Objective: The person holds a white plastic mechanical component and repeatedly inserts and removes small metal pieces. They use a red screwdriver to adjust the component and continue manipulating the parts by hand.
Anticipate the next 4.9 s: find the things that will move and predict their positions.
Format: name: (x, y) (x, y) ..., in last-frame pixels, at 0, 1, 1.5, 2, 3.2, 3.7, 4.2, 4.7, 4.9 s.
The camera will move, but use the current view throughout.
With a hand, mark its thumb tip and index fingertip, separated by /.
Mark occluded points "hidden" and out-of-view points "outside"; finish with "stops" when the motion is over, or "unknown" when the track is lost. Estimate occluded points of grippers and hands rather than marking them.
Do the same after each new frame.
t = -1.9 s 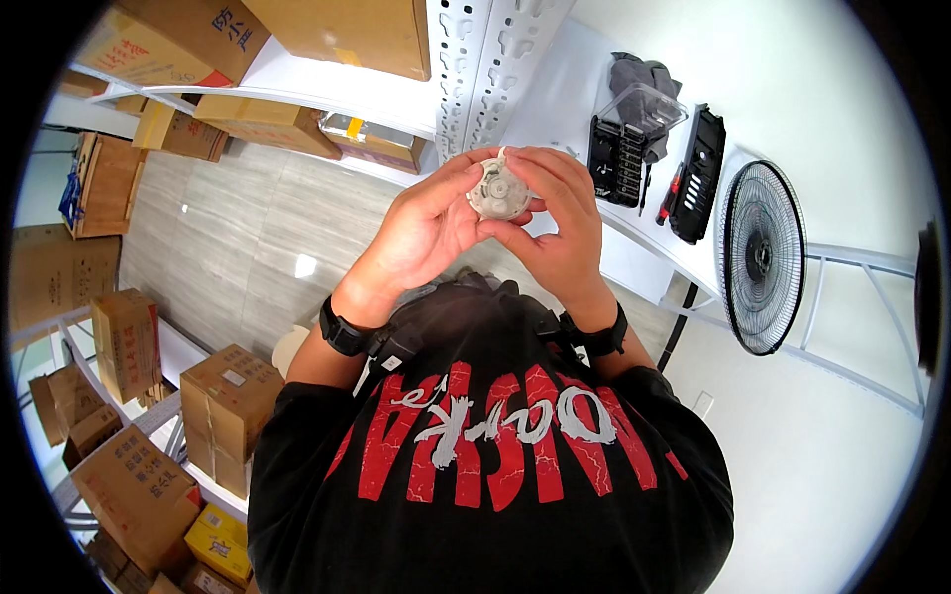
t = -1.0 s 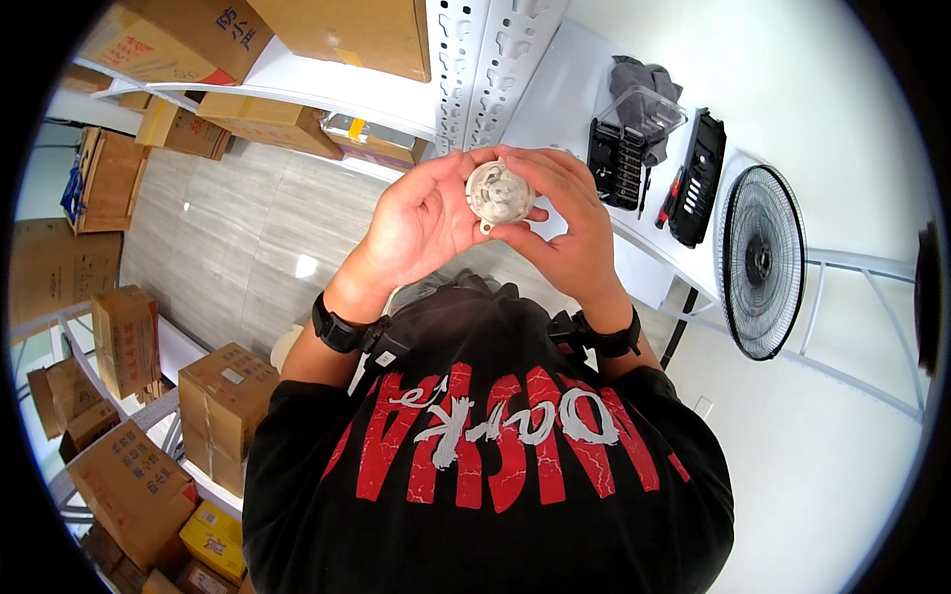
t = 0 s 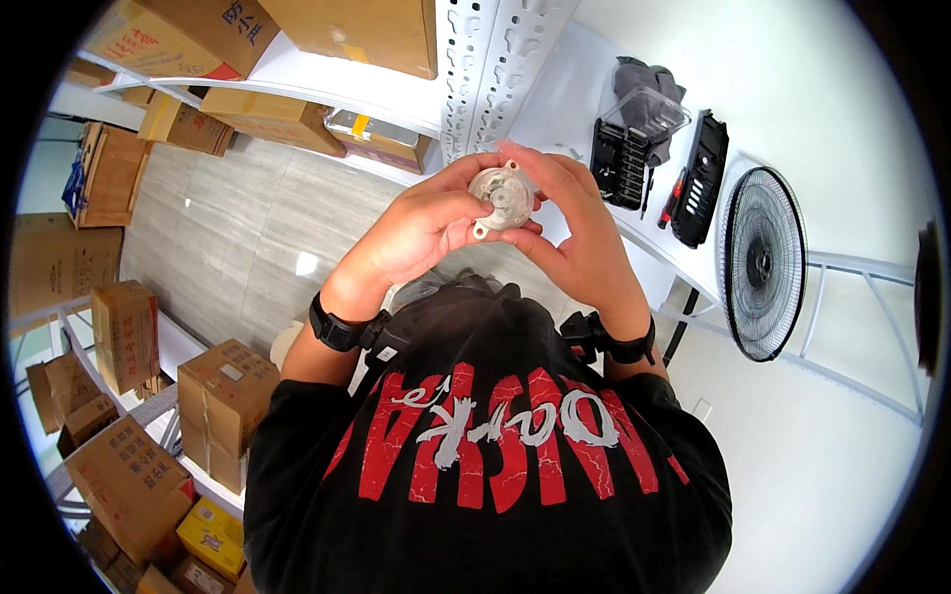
white plastic gear mechanism: (499, 199) (505, 198) (511, 201) (517, 190) (534, 207) (533, 216) (531, 217) (533, 203) (538, 199)
clear round plastic cover: (502, 200) (507, 201) (514, 204) (520, 193) (536, 210) (534, 219) (532, 220) (533, 210) (537, 213)
left hand: (480, 205)/(515, 162) (496, 179)/(522, 158) (499, 181)/(530, 162) (501, 165)/(537, 144) (522, 184)/(528, 203) (516, 191)/(536, 190) (520, 187)/(530, 202) (523, 190)/(525, 180) (524, 218)/(527, 174)
right hand: (505, 242)/(512, 153) (510, 237)/(525, 170) (518, 233)/(531, 176) (533, 201)/(536, 199) (549, 201)/(545, 208) (551, 222)/(544, 218) (545, 211)/(536, 220) (542, 209)/(533, 205) (547, 221)/(542, 195)

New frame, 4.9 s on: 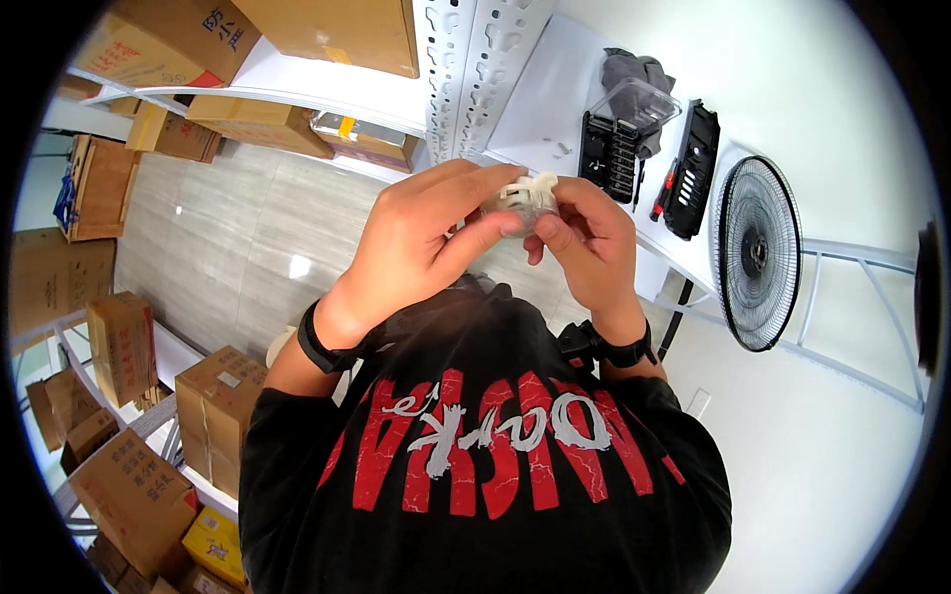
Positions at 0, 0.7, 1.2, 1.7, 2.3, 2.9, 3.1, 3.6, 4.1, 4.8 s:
white plastic gear mechanism: (525, 199) (512, 176) (482, 146) (466, 134) (434, 154) (447, 153) (450, 148) (446, 153) (444, 167) (443, 178)
clear round plastic cover: (523, 214) (517, 188) (486, 157) (468, 142) (437, 158) (450, 157) (453, 152) (447, 157) (445, 171) (444, 182)
left hand: (510, 220)/(512, 174) (498, 210)/(505, 154) (475, 172)/(479, 121) (454, 143)/(463, 109) (428, 173)/(447, 134) (441, 159)/(458, 152) (443, 151)/(463, 152) (439, 152)/(451, 168) (437, 163)/(439, 189) (430, 158)/(451, 177)
right hand: (534, 222)/(529, 194) (520, 217)/(544, 155) (477, 191)/(493, 126) (458, 171)/(482, 98) (427, 190)/(450, 119) (433, 187)/(468, 126) (442, 184)/(473, 120) (432, 187)/(464, 121) (432, 194)/(460, 139) (422, 189)/(447, 148)

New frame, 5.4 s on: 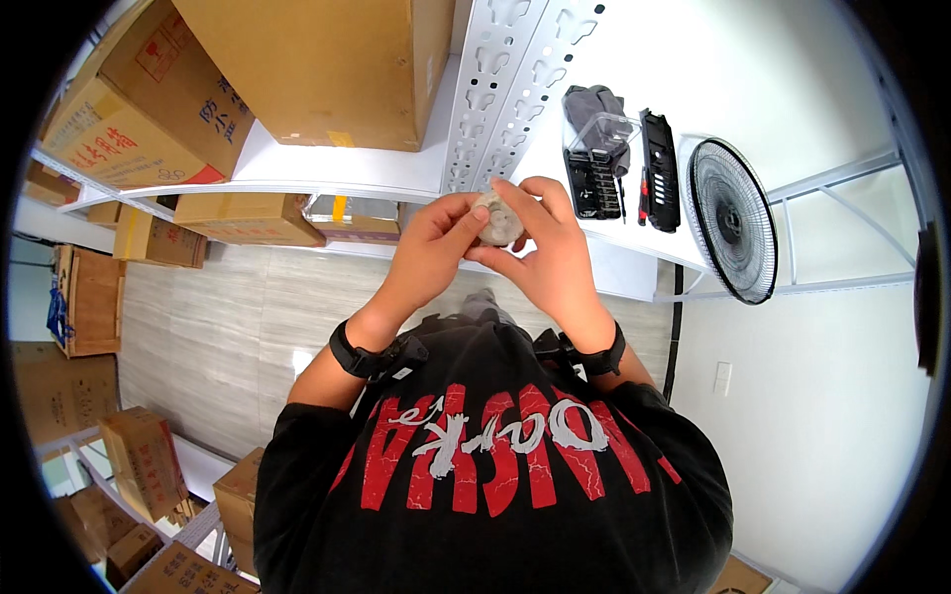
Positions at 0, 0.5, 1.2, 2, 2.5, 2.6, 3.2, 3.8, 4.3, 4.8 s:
left hand: (481, 207)/(496, 203) (490, 232)/(501, 196) (503, 246)/(513, 195) (497, 232)/(512, 219) (491, 236)/(504, 212) (496, 238)/(505, 212) (490, 228)/(500, 205) (479, 202)/(499, 201) (477, 205)/(502, 207) (480, 204)/(499, 197)
right hand: (485, 251)/(499, 186) (524, 231)/(522, 213) (536, 239)/(539, 206) (504, 261)/(512, 205) (500, 264)/(511, 206) (500, 264)/(511, 208) (492, 258)/(508, 206) (500, 250)/(508, 198) (515, 226)/(512, 235) (514, 240)/(510, 226)

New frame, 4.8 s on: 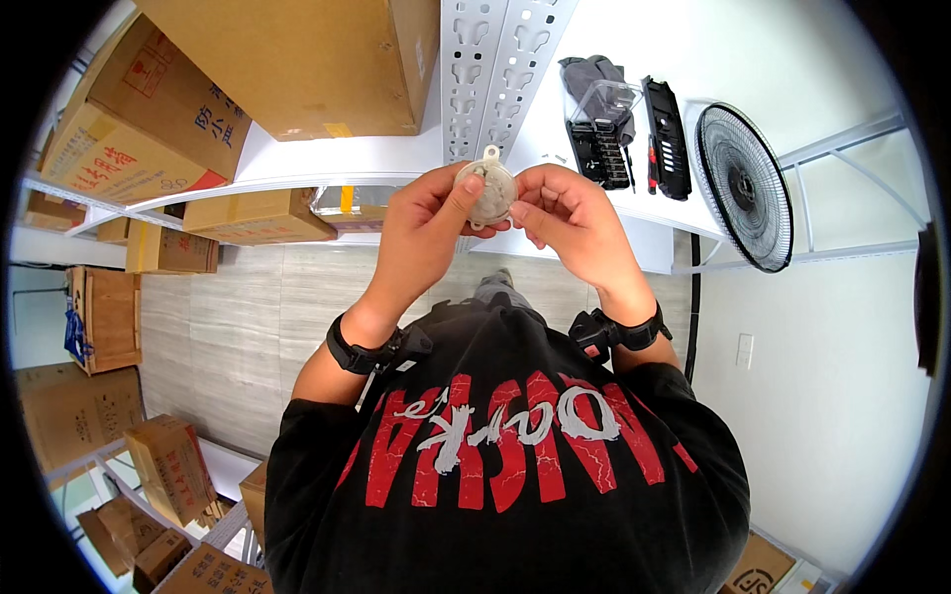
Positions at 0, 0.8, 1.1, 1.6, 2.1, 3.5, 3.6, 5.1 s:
white plastic gear mechanism: (486, 192) (484, 175) (478, 173) (480, 165) (500, 174) (508, 198) (508, 199) (466, 191)
clear round plastic cover: (487, 195) (486, 178) (481, 176) (482, 166) (503, 177) (511, 203) (511, 203) (524, 162)
left hand: (474, 176)/(495, 169) (461, 163)/(491, 155) (455, 161)/(489, 153) (450, 153)/(481, 159) (481, 186)/(471, 182) (491, 208)/(497, 191) (491, 209)/(497, 191) (474, 200)/(466, 181)
right hand: (514, 211)/(508, 198) (500, 215)/(508, 156) (493, 215)/(503, 153) (516, 185)/(514, 133) (531, 163)/(515, 144) (532, 195)/(523, 179) (532, 194)/(523, 179) (527, 185)/(541, 136)

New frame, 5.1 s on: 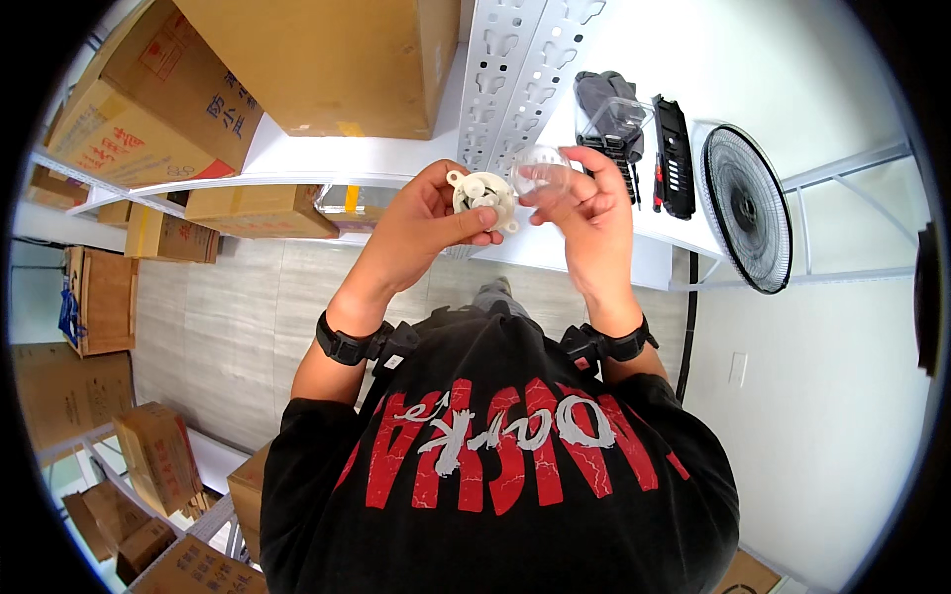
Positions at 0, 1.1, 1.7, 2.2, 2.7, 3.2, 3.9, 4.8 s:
white plastic gear mechanism: (483, 200) (491, 220) (494, 225) (493, 236) (501, 250) (518, 253) (574, 227) (604, 218)
clear round plastic cover: (541, 175) (552, 238) (556, 244) (559, 237) (560, 245) (571, 243) (641, 265) (655, 242)
left hand: (491, 210)/(483, 190) (491, 238)/(499, 208) (490, 251)/(492, 206) (484, 258)/(499, 224) (490, 266)/(509, 235) (502, 250)/(521, 240) (570, 250)/(571, 216) (590, 240)/(588, 206)
right hand: (542, 198)/(558, 151) (521, 239)/(519, 226) (521, 246)/(524, 237) (526, 236)/(526, 225) (525, 244)/(525, 232) (539, 242)/(541, 234) (608, 266)/(612, 256) (627, 249)/(629, 239)

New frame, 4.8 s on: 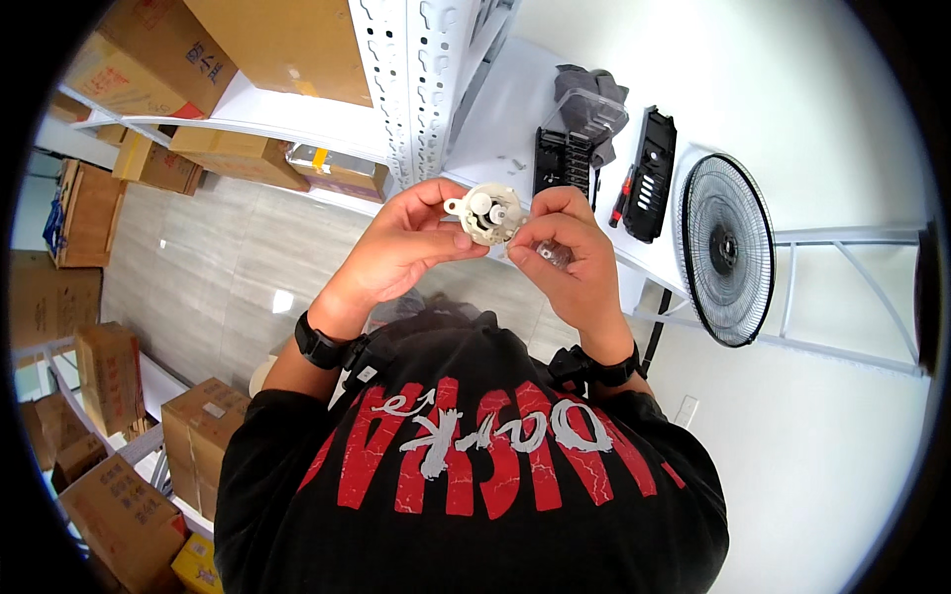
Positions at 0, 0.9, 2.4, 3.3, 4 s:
white plastic gear mechanism: (490, 214) (418, 158) (362, 152) (326, 225) (372, 164)
clear round plastic cover: (553, 254) (482, 205) (408, 200) hidden (421, 210)
left hand: (464, 237)/(475, 197) (403, 188)/(400, 149) (366, 183)/(359, 131) (346, 245)/(308, 195) (365, 187)/(365, 135)
right hand: (513, 256)/(518, 244) (444, 202)/(447, 188) (382, 193)/(395, 166) (368, 226)/(363, 198) (391, 198)/(408, 175)

